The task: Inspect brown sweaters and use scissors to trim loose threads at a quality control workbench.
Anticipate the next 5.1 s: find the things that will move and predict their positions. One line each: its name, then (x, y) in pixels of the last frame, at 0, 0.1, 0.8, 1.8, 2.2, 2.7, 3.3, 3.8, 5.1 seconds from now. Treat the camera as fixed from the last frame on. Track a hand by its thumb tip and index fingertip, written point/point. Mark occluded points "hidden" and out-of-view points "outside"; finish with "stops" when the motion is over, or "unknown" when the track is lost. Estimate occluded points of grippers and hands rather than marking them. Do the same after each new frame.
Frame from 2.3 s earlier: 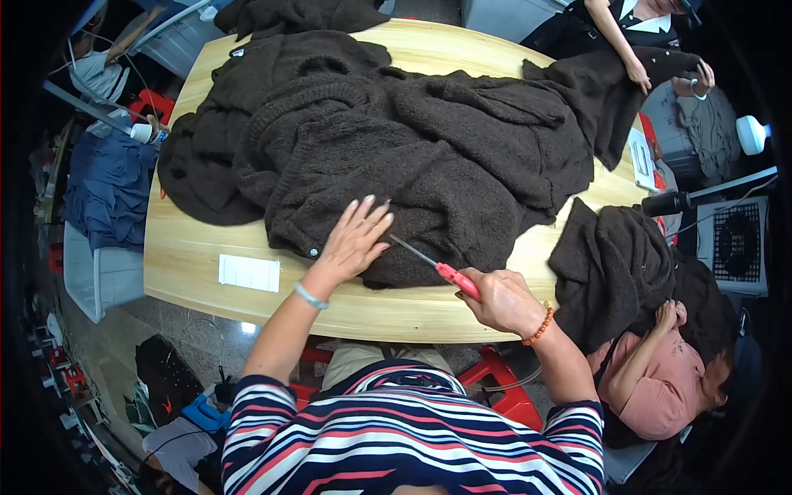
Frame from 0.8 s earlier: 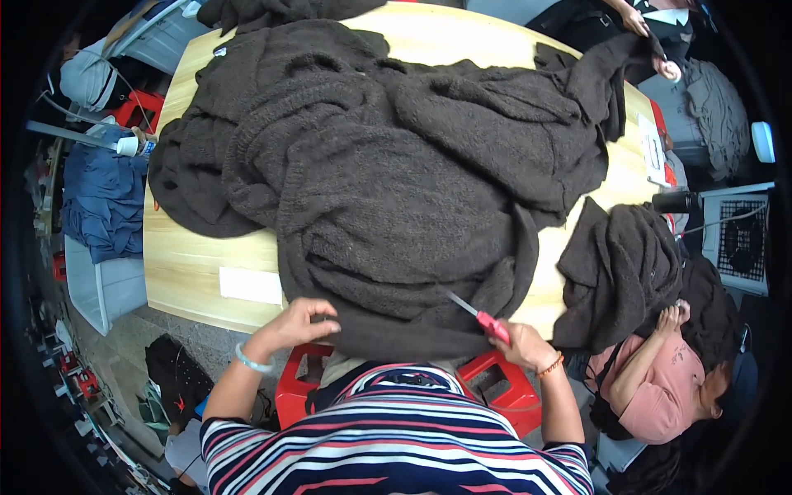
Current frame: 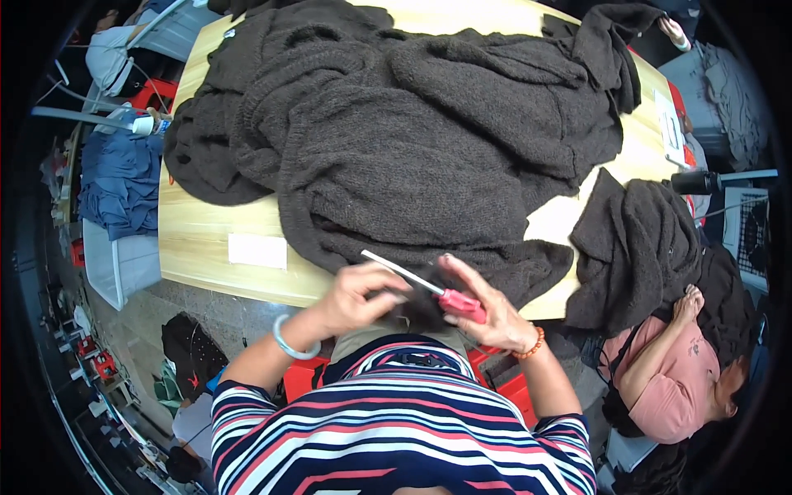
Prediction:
red air blow gun with metal nozzle: (453, 301) (442, 309) (697, 335) (444, 103) (528, 280) (491, 229) (560, 245) (515, 250) (589, 174)
brown knit buttoned sweater: (408, 204) (406, 201) (502, 297) (416, 205) (424, 203) (479, 230) (492, 251) (509, 272) (479, 222)
left hand: (395, 294)/(400, 289) (408, 307)/(415, 297) (394, 236)/(393, 224) (335, 232)/(332, 224) (362, 259)/(350, 268) (294, 397)/(390, 437) (307, 269)/(339, 250) (402, 392)/(439, 327) (377, 154)/(362, 152)
right hand: (457, 319)/(452, 259) (445, 330)/(434, 267) (679, 331)/(700, 312) (456, 145)/(448, 123) (513, 291)/(521, 300) (470, 259)/(484, 235) (547, 281)/(555, 273) (492, 279)/(503, 249) (570, 198)/(577, 192)

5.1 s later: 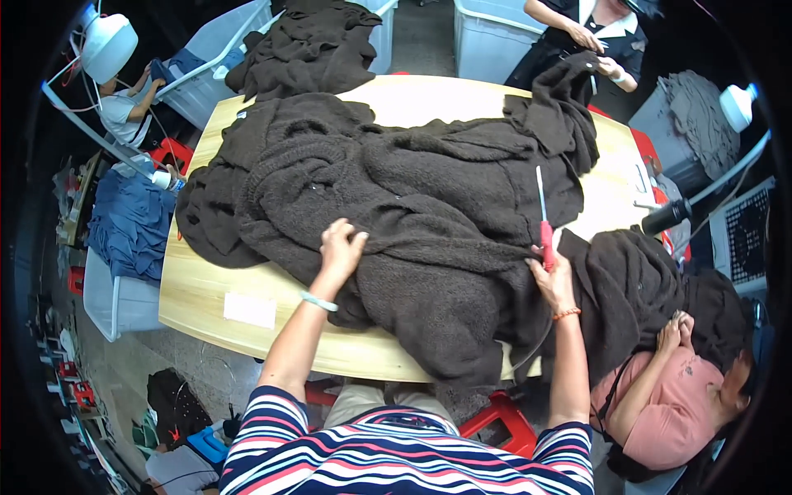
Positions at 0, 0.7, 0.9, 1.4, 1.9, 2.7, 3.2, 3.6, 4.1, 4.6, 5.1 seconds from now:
red air blow gun with metal nozzle: (546, 235) (447, 320) (459, 318) (507, 326) (525, 256) (514, 312) (486, 314) (477, 300) (473, 319) (469, 324) (464, 323)
brown knit buttoned sweater: (439, 285) (388, 344) (389, 337) (398, 350) stops
brown knit buttoned sweater: (476, 171) (476, 171) (476, 171) (481, 177) (439, 227) (445, 221) (451, 218) (449, 215) (448, 215) (449, 220) (450, 223)
left hand: (359, 233)/(347, 230) (295, 315)/(287, 304) (328, 275)/(321, 258) (408, 176)/(411, 165) (304, 312)/(304, 304) (424, 295)/(433, 270) (442, 252)/(445, 247) (442, 251)/(437, 247) (429, 261)/(420, 248) (430, 275)/(432, 268) (424, 266)/(428, 260)
right hand: (529, 260)/(537, 254) (445, 348)/(454, 335) (449, 339)/(459, 328) (494, 338)/(493, 336) (514, 274)/(513, 275) (516, 325)/(525, 310) (487, 334)/(495, 330) (477, 320)/(487, 317) (474, 335)/(482, 326) (473, 339)/(479, 332) (467, 342)/(476, 338)

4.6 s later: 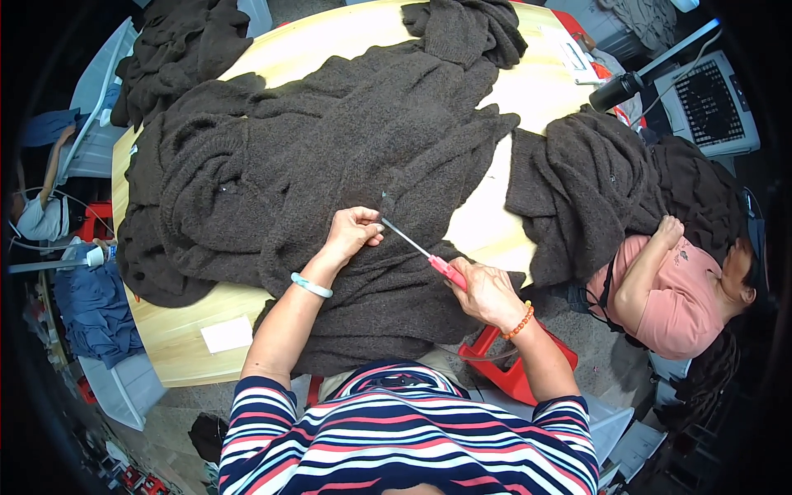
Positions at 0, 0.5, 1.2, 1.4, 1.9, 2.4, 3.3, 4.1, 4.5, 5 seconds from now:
red air blow gun with metal nozzle: (441, 266) (434, 268) (424, 288) (419, 289) (420, 286) (415, 303) (486, 228) (537, 103) (534, 251) (475, 285)
brown knit buttoned sweater: (377, 161) (379, 164) (380, 178) (379, 176) (377, 179) (368, 185) (384, 213) (419, 199) (423, 231) (422, 224)
left hand: (380, 225)/(379, 217) (370, 220)/(371, 210) (350, 252)/(350, 241) (349, 248)/(349, 242) (353, 255)/(353, 249) (326, 273)/(319, 262) (321, 301)/(311, 299) (306, 325)/(323, 291) (364, 339)/(361, 309) (383, 240)/(378, 231)
right hand: (450, 282)/(454, 271) (446, 288)/(453, 278) (444, 300)/(447, 293) (437, 302)/(443, 296) (433, 304)/(440, 295) (433, 314)/(431, 303) (477, 249)/(490, 248) (516, 126)/(525, 138) (528, 265)/(533, 273) (489, 298)/(487, 282)

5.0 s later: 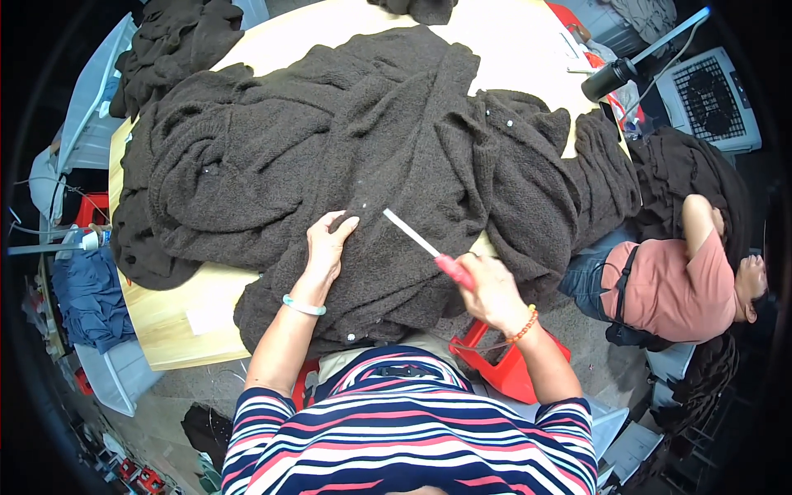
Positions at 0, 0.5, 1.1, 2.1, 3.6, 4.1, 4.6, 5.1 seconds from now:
red air blow gun with metal nozzle: (449, 266) (424, 268) (433, 250) (463, 241) (456, 275) (454, 277) (441, 292) (458, 260)
brown knit buttoned sweater: (396, 204) (389, 197) (398, 194) (398, 182) (408, 175) (397, 189) (392, 198) (395, 189)
left hand: (358, 221)/(353, 213) (346, 232)/(343, 227) (367, 221)/(365, 223) (390, 161)/(389, 162) (405, 199)/(391, 207) (388, 223)/(386, 224) (371, 273)/(364, 245) (365, 243)/(352, 218)
right hand: (464, 280)/(461, 263) (438, 286)/(443, 275) (447, 268)/(455, 260) (472, 258)/(479, 250) (470, 295)/(477, 285) (465, 299)/(472, 288) (454, 313)/(459, 299) (470, 280)/(476, 270)

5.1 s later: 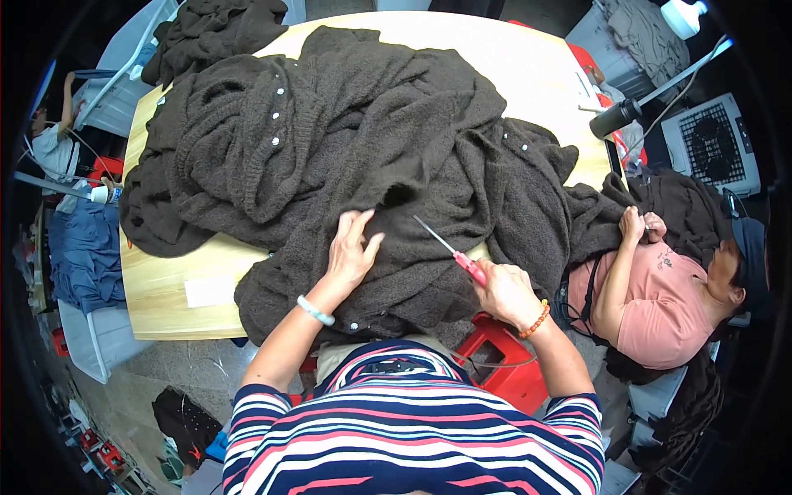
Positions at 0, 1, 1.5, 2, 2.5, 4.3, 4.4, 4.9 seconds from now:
red air blow gun with metal nozzle: (465, 262) (314, 234) (284, 449) (328, 441) (319, 433) hidden hidden hidden
brown knit buttoned sweater: (415, 192) (340, 252) (340, 252) (340, 252) (340, 252) (490, 228) (453, 261) (350, 222)
left hand: (379, 239)/(371, 212) (388, 308)/(356, 269) (279, 439)/(287, 439) (337, 437)/(339, 438) (325, 433)/(325, 436) outside (353, 105)/(361, 102) (324, 332)/(316, 293)
right hand: (475, 281)/(481, 273) (300, 270)/(295, 256) (292, 304)/(280, 289) (323, 276)/(318, 261) (343, 276)/(337, 262) (688, 311)/(675, 269) (614, 366)/(582, 317) (319, 321)/(316, 309)

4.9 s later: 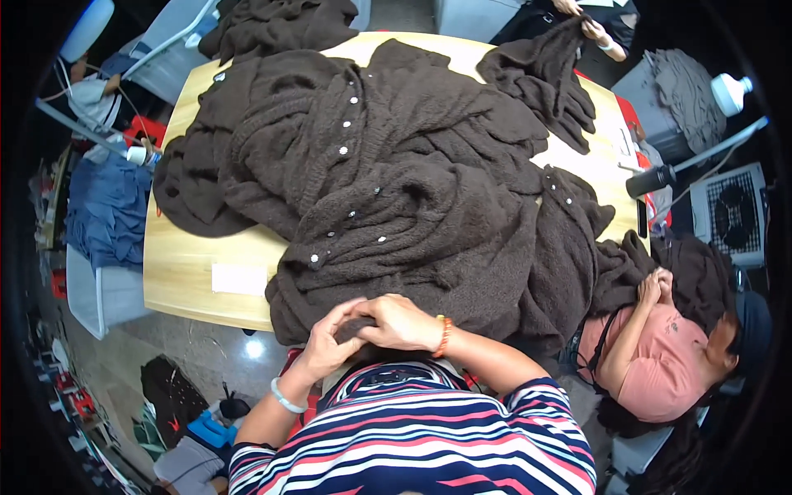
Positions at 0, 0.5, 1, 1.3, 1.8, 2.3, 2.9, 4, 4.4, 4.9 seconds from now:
brown knit buttoned sweater: (415, 247) (399, 256) (384, 263) (392, 266) (450, 264) (440, 263) (441, 266) (452, 258) stops
left hand: (365, 344)/(363, 306) (307, 273)/(319, 274) (279, 265)/(288, 266) (271, 273)/(286, 265) (367, 303)/(365, 289) (381, 316)/(380, 310) (375, 310)/(375, 312) (372, 300)/(376, 301) (372, 297)/(375, 297) (373, 305)/(377, 308)
right hand: (363, 333)/(360, 320) (481, 199)/(485, 201) (425, 206)/(413, 186) (548, 210)/(540, 194) (541, 270)/(545, 254) (417, 312)/(412, 286) (383, 315)/(386, 311) (384, 314)/(387, 300) stops

